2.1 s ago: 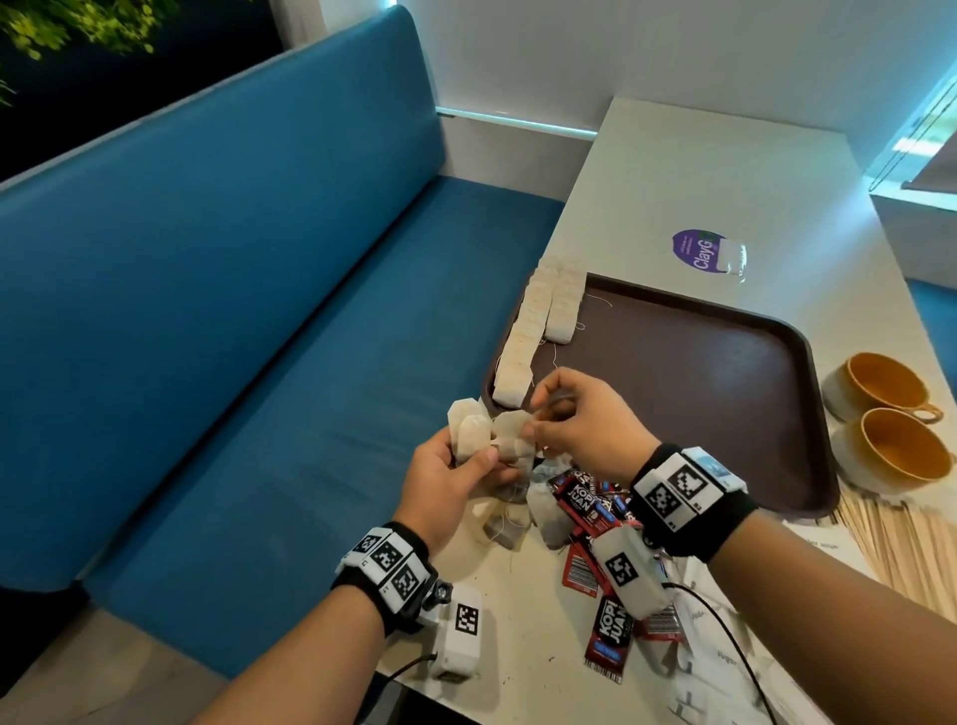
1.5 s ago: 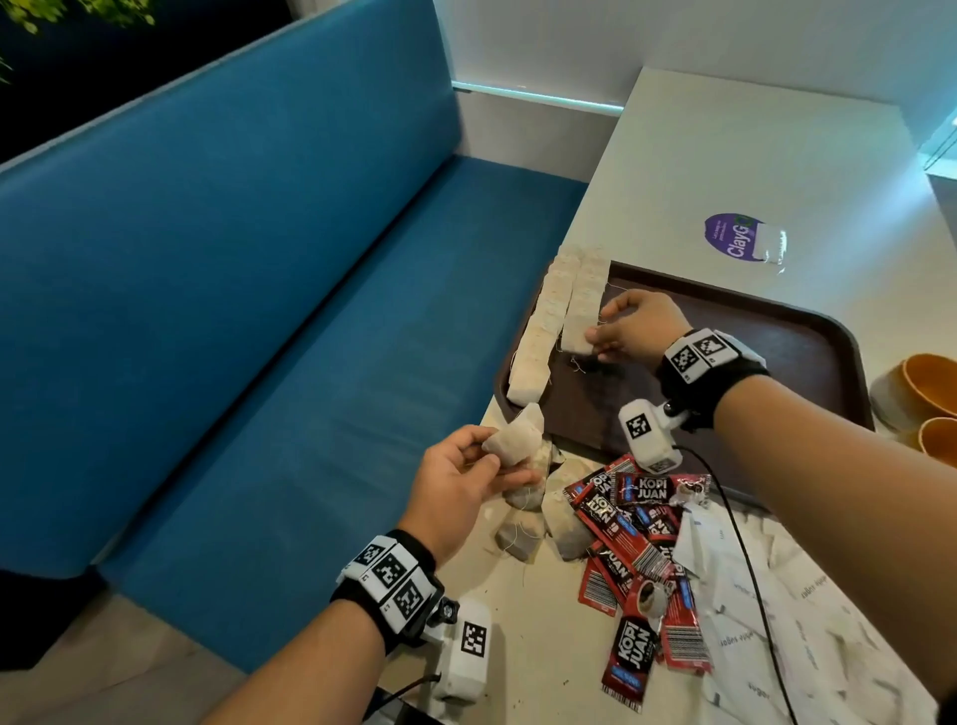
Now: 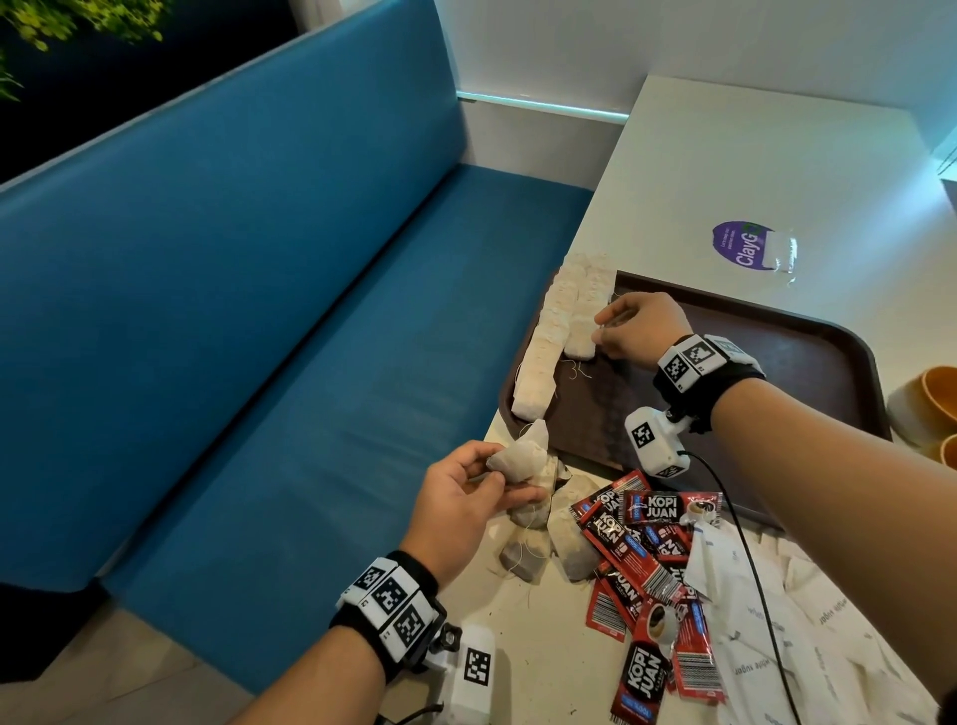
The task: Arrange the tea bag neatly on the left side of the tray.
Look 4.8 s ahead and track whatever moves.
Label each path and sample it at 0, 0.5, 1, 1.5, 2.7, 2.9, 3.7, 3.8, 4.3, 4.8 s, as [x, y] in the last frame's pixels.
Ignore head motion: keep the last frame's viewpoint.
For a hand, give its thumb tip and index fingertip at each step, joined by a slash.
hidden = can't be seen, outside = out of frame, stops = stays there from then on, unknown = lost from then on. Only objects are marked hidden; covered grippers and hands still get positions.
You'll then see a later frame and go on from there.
white tea bag: hidden hidden [541, 426] [587, 379] [576, 354] hidden hidden hidden hidden hidden
white tea bag: [519, 457] [519, 456] [517, 457] [517, 457] [521, 446] [519, 437] [581, 356] [576, 372] stops
left hand: [495, 476]/[514, 461] [496, 478]/[513, 461] [497, 477]/[513, 460] [494, 477]/[510, 462] [499, 470]/[503, 449] stops
right hand: [595, 337]/[600, 327] [574, 357]/[569, 346] [546, 431]/[552, 423] [594, 372]/[600, 367] [569, 346]/[577, 331] [548, 397]/[552, 374] [596, 359]/[596, 370] [590, 370]/[588, 377] [565, 386]/[567, 365] [572, 374]/[588, 351]

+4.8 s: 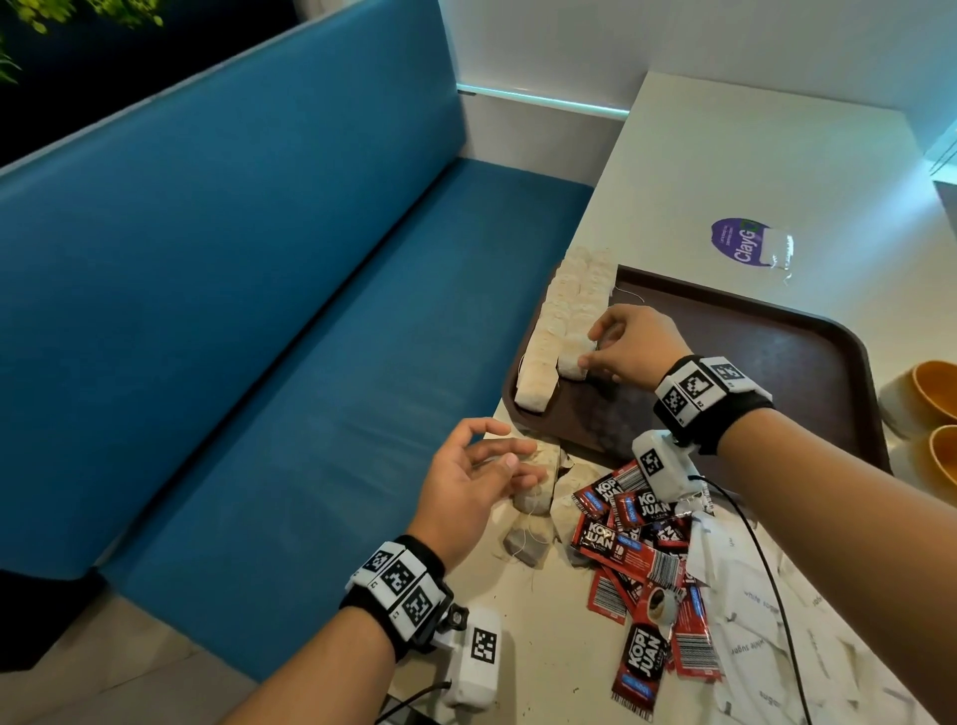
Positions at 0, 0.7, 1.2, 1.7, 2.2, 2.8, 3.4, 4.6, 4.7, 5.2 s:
bunch of tea bags: [537, 481] [537, 481] [539, 479] [548, 483] [583, 549] [674, 553] [628, 583] [618, 562] [609, 569] [612, 550]
left hand: [508, 456]/[504, 438] [509, 458]/[505, 439] [510, 466]/[510, 456] [543, 498]/[537, 489] [566, 534]/[561, 524] [570, 552]/[547, 542] [594, 538]/[602, 540] [530, 492]/[525, 489] [527, 487]/[520, 479] [570, 513]/[569, 504]
right hand: [574, 365]/[590, 343] [565, 371]/[587, 339] [603, 512]/[604, 503] [620, 570]/[609, 535] [579, 553]/[581, 493] [668, 541]/[667, 527] [621, 555]/[630, 488] [618, 546]/[614, 544] [610, 553]/[609, 550] [617, 539]/[621, 509]

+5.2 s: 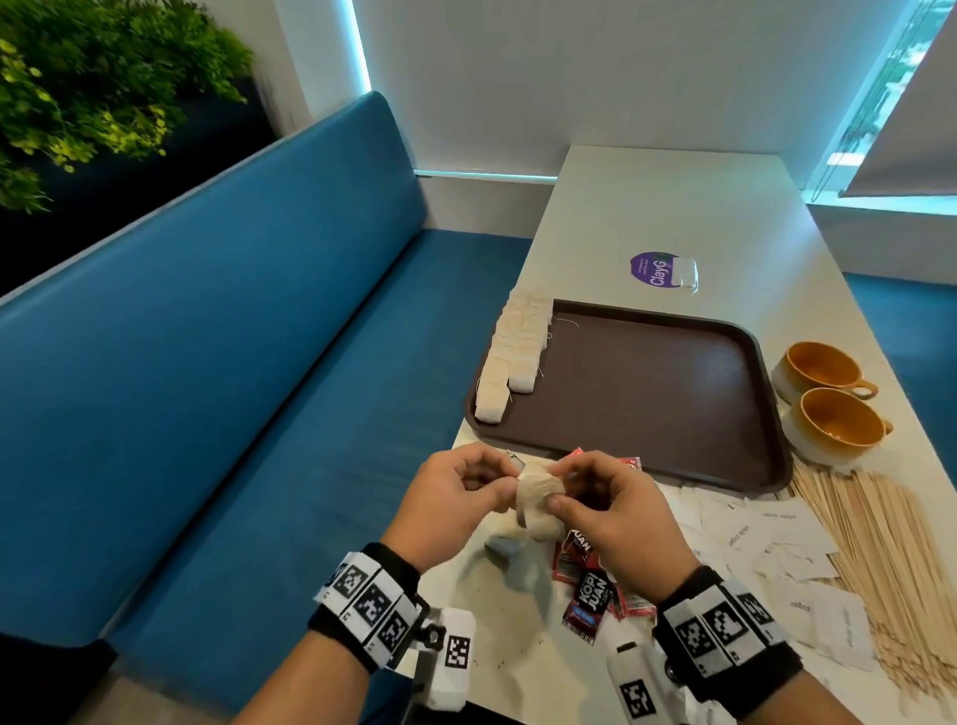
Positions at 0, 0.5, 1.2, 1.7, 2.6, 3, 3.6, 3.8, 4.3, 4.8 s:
bunch of tea bags: [538, 499] [588, 505] [536, 512] [570, 509] [525, 528] [479, 518] [441, 504] [438, 506] [458, 505] [474, 497]
greyish tea bag: [502, 550] [502, 550] [502, 550] [500, 530] hidden hidden hidden hidden hidden hidden
white tea bag: hidden hidden [524, 481] [524, 481] [524, 481] [514, 490] [514, 499] [518, 504] [518, 506] [510, 479]
left hand: [514, 487]/[513, 479] [528, 489]/[521, 482] [527, 501]/[525, 495] [515, 540]/[495, 512] [522, 523]/[520, 506] [514, 542]/[508, 515] [485, 528]/[471, 498] [482, 524]/[475, 501] [504, 520]/[499, 494] [516, 504]/[515, 506]
right hand: [551, 500]/[550, 474] [598, 500]/[595, 495] [549, 506]/[546, 496] [582, 506]/[576, 484] [536, 530]/[538, 500] [519, 491]/[523, 480] [519, 498]/[528, 479] [525, 491]/[531, 485] [524, 520]/[516, 476] [532, 485]/[535, 478]

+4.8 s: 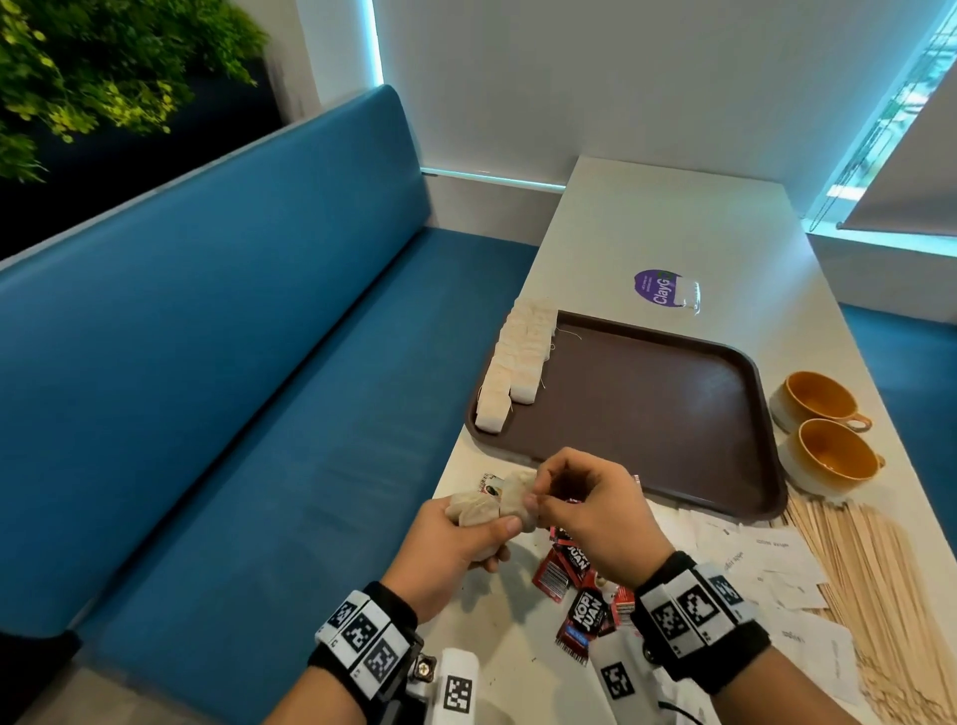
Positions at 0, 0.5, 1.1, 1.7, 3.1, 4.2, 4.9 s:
bunch of tea bags: [474, 510] [461, 487] [458, 480] [454, 477] [462, 486] stops
white tea bag: [519, 498] [544, 378] [521, 391] [520, 393] hidden hidden hidden
left hand: [516, 520]/[515, 520] [485, 510]/[483, 498] [486, 496]/[476, 486] [487, 492]/[481, 482] [477, 487]/[493, 479] [477, 487]/[487, 483] [482, 490]/[487, 486]
right hand: [535, 501]/[539, 495] [555, 386]/[551, 377] [529, 392]/[530, 379] [515, 399]/[523, 384] [533, 411]/[540, 409] [513, 424]/[515, 406] [484, 435]/[489, 425]

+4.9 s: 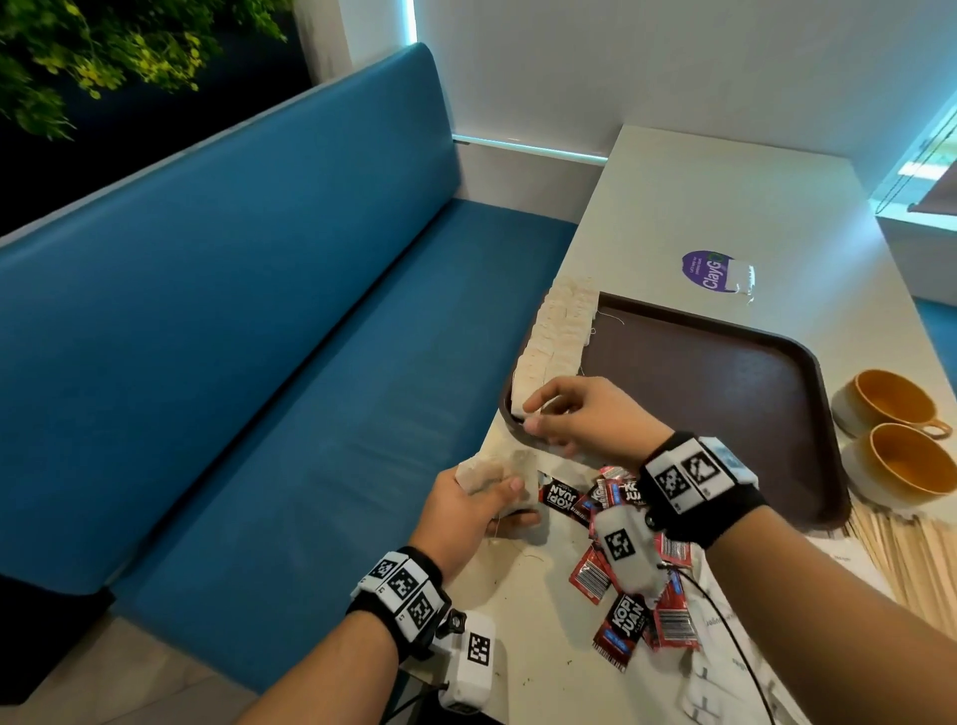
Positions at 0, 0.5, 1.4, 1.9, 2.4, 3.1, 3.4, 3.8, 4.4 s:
white tea bag: hidden [527, 489] [556, 410] [556, 410] [559, 404] hidden hidden hidden hidden
white tea bag: hidden hidden hidden hidden hidden [569, 406] [558, 420] [561, 424] [552, 420]
left hand: [520, 482]/[524, 477] [520, 476]/[531, 480] [508, 495]/[512, 476] [510, 489]/[503, 461] [513, 495]/[521, 477] [516, 495]/[511, 483] stops
right hand: [525, 424]/[529, 414] [535, 489]/[532, 478] [569, 409]/[563, 401] [552, 417]/[552, 402] [481, 470]/[477, 448] [572, 387]/[573, 390] [556, 399]/[562, 390] [552, 435]/[554, 423] [550, 422]/[547, 412]

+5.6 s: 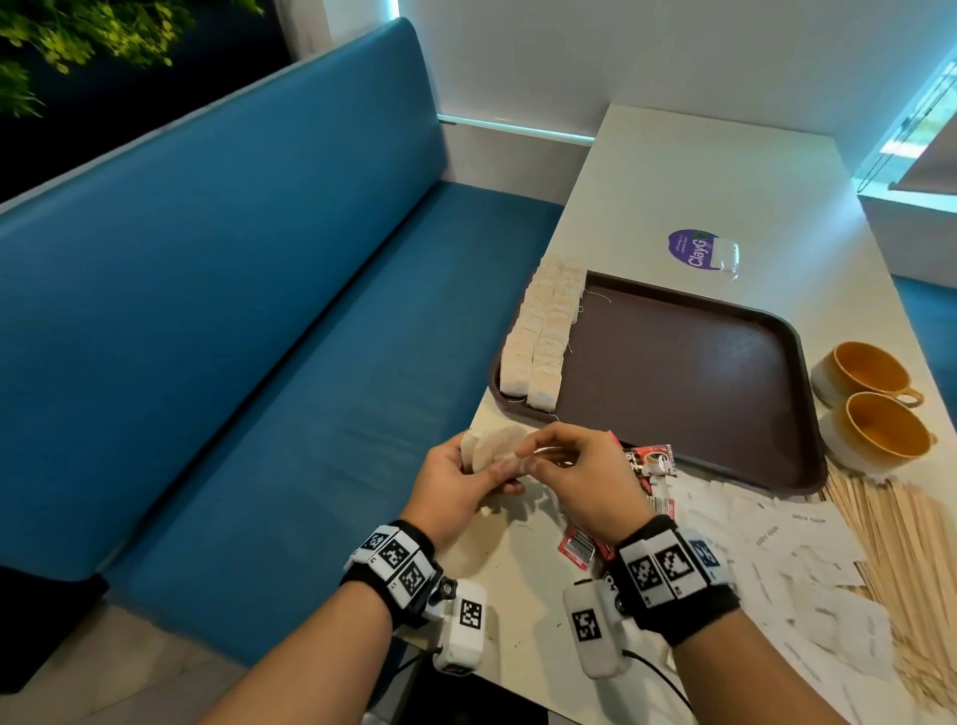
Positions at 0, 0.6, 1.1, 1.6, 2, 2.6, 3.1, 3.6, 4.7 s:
white tea bag: [516, 453] [555, 416] [517, 383] stops
left hand: [518, 460]/[509, 449] [481, 471]/[488, 441] [487, 453]/[490, 433] [487, 454]/[490, 431] [487, 453]/[491, 433] [486, 454]/[490, 434] [486, 453]/[490, 433] [489, 458]/[491, 434] [484, 453]/[496, 445]
right hand: [525, 464]/[521, 457] [570, 413]/[560, 402] [520, 387]/[512, 375] [503, 382]/[521, 382] [540, 361]/[539, 361] [531, 370]/[534, 369] [525, 358]/[525, 356] [509, 387]/[513, 377] [559, 367]/[563, 372]

